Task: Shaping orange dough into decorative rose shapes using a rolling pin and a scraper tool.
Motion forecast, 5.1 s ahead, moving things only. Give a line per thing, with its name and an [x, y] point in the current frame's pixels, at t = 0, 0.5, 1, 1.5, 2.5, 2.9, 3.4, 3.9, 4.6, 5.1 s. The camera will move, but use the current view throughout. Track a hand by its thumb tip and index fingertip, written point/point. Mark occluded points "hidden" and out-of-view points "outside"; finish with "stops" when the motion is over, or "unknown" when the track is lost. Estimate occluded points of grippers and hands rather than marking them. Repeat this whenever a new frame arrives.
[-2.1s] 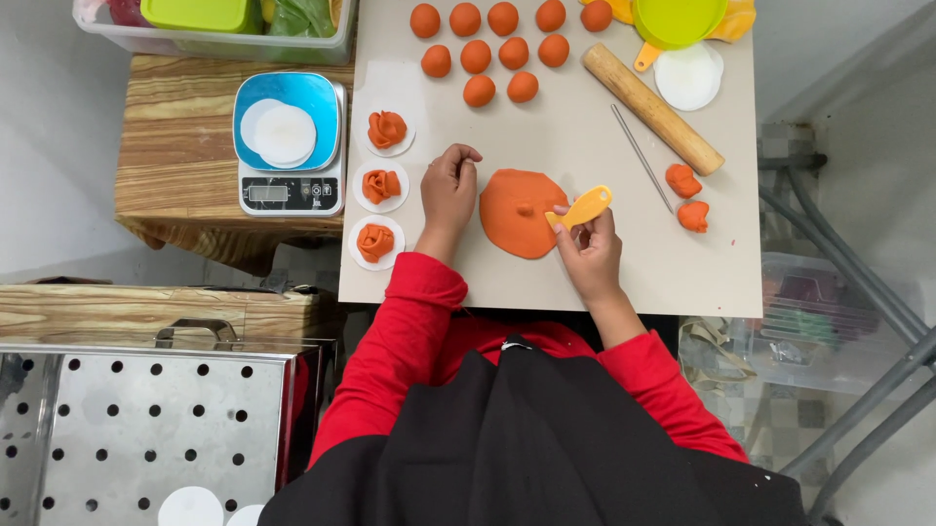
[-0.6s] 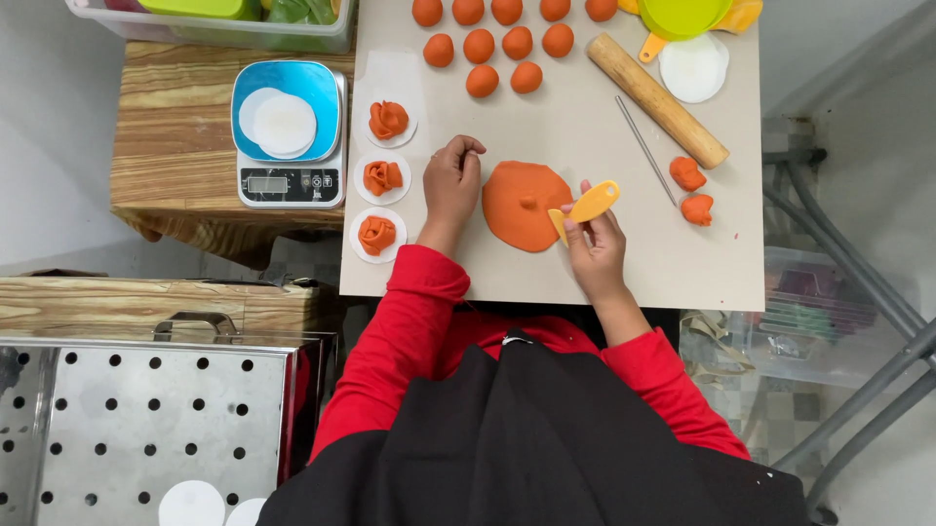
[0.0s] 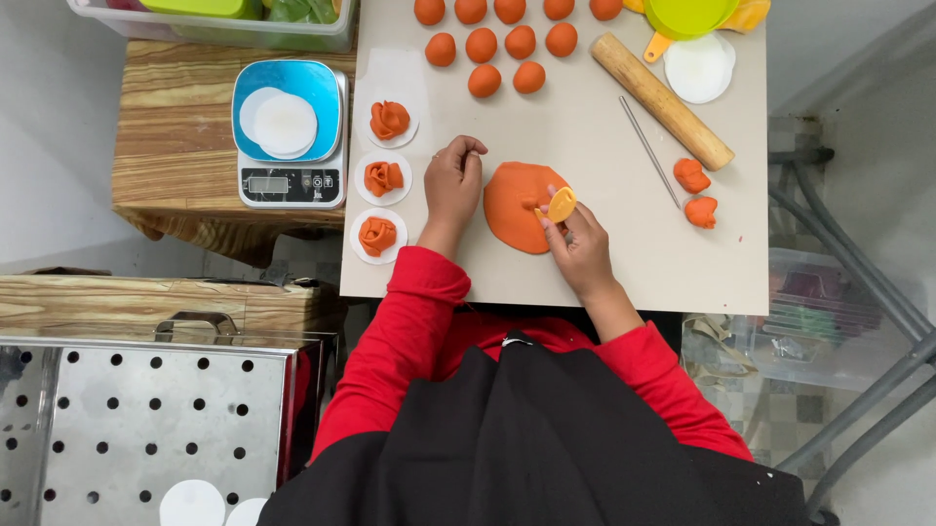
yellow plastic scraper: [559, 206] [563, 208] [560, 216] [577, 244] [567, 192] [567, 195] [594, 189] [637, 203] [610, 174] [562, 174]
right hand: [543, 217]/[542, 208] [547, 219]/[549, 196] [548, 223]/[547, 201] [563, 248]/[559, 231] [550, 198]/[556, 197] [553, 197]/[556, 202] [577, 192]/[579, 201] [616, 192]/[627, 206] [585, 180]/[616, 148] [542, 181]/[553, 161]

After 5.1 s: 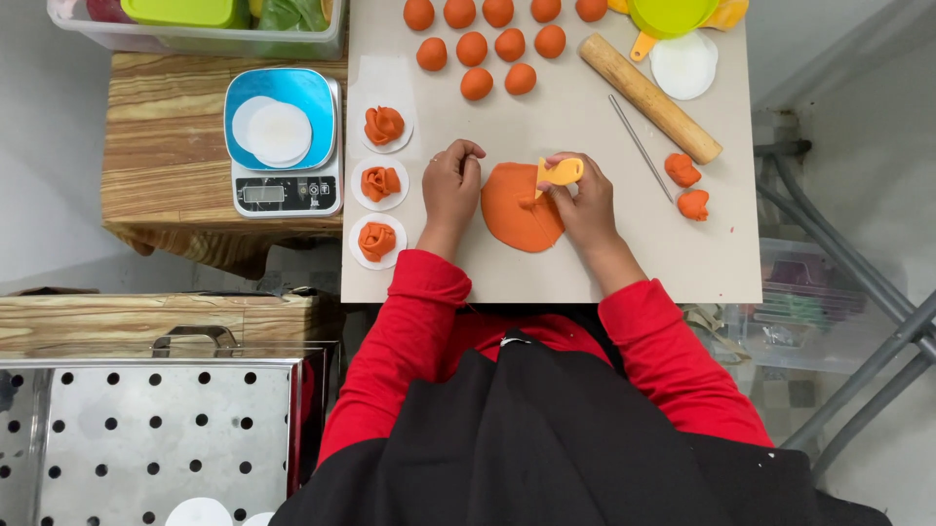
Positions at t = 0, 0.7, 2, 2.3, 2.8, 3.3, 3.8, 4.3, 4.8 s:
yellow plastic scraper: [560, 172] [552, 166] [560, 119] [571, 126] [531, 184] [511, 186] [521, 192] [526, 187] [529, 198]
left hand: [469, 161]/[481, 160] [469, 161]/[481, 160] [470, 163]/[481, 161] [470, 162]/[482, 157] [511, 178]/[517, 168] [498, 192]/[500, 190] [505, 191]/[508, 191] [507, 192]/[516, 188] [513, 194]/[519, 178]
right hand: [541, 181]/[551, 160] [534, 178]/[543, 156] [542, 132]/[557, 115] [550, 130]/[569, 112] [519, 182]/[524, 166] [606, 139]/[619, 123] [601, 138]/[613, 124] [598, 140]/[608, 126] [593, 138]/[602, 126]

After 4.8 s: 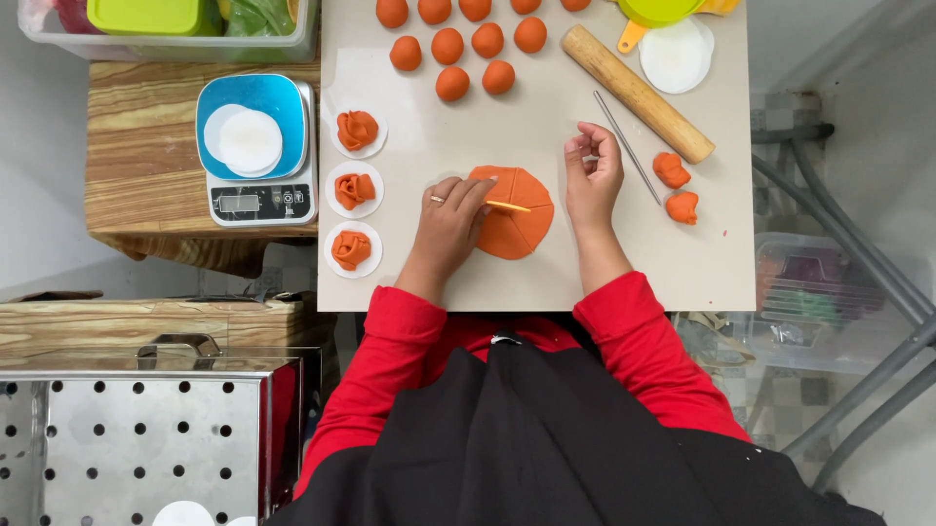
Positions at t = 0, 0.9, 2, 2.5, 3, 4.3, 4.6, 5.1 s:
yellow plastic scraper: [503, 206] [512, 205] [483, 193] [452, 188] [434, 188] [519, 225] [511, 222] [503, 212]
left hand: [487, 202]/[493, 185] [487, 199]/[501, 184] [490, 200]/[481, 191] [458, 195]/[451, 191] [442, 185]/[439, 181] [435, 192]/[444, 174] stops
right hand: [571, 141]/[580, 128] [567, 145]/[578, 129] [561, 149]/[577, 131] [562, 149]/[577, 131] [570, 146]/[582, 132] [513, 231]/[520, 199] [502, 230]/[512, 197] [487, 221]/[502, 203]

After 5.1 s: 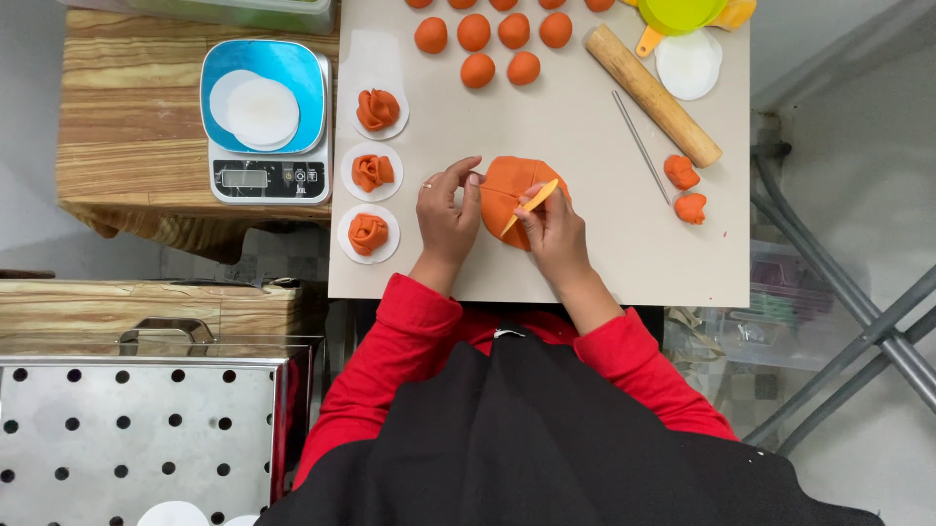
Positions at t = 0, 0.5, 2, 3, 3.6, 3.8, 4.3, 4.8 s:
yellow plastic scraper: [532, 203] [519, 217] [601, 168] stops
right hand: [517, 211]/[530, 194] [505, 225]/[520, 209] [599, 194]/[612, 164] [608, 200]/[607, 170] stops

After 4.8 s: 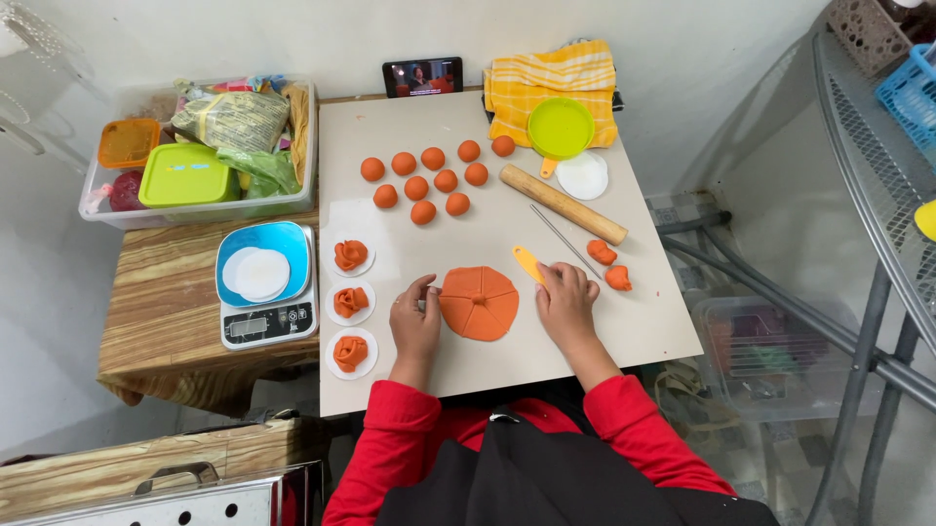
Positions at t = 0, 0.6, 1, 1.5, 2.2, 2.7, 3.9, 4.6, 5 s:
yellow plastic scraper: [531, 264] [530, 265] [531, 265] [531, 267] [546, 279] stops
left hand: [429, 290]/[435, 278] [429, 291]/[434, 279] [434, 292]/[434, 278] [444, 294]/[433, 275] [452, 298]/[445, 279] [450, 297]/[445, 281] [454, 293]/[444, 274] [454, 283]/[450, 286] [447, 286]/[449, 276]
right hand: [541, 287]/[538, 268] [541, 286]/[538, 267] [541, 287]/[539, 269] [540, 288]/[540, 268] [491, 276]/[484, 262] [456, 274]/[459, 271] [451, 272]/[458, 273] [459, 277]/[464, 277] [469, 275]/[464, 269]

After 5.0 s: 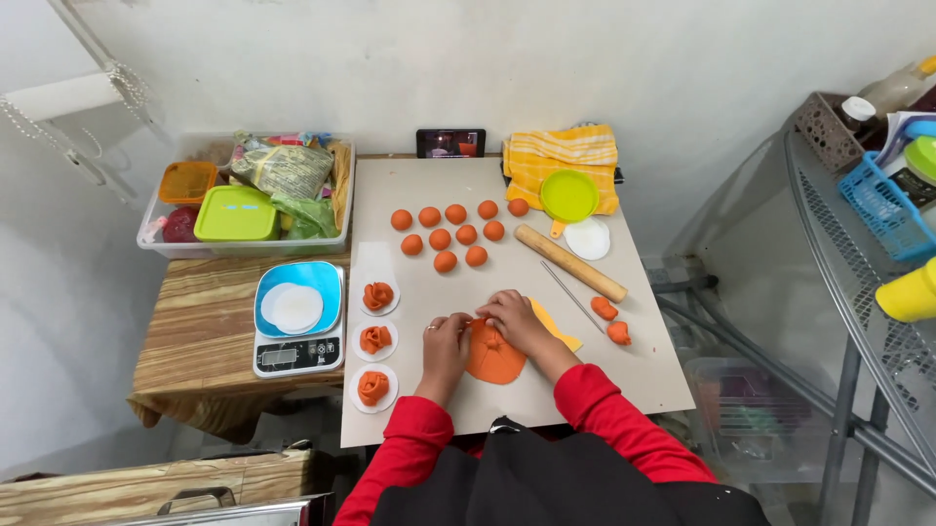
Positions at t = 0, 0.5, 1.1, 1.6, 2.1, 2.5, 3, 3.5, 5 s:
left hand: [466, 330]/[468, 321] [473, 335]/[470, 314] [470, 334]/[472, 311] [468, 339]/[473, 313] [470, 350]/[471, 328] [480, 358]/[480, 336] [508, 365]/[478, 328] [527, 375]/[484, 331] [526, 381]/[487, 333]
right hand: [485, 321]/[481, 315] [484, 323]/[488, 323] [484, 327]/[485, 327] [491, 325]/[482, 327] [484, 330]/[481, 325] [487, 333]/[488, 332] [494, 332]/[491, 328] [503, 340]/[498, 322] [493, 321]/[483, 298]

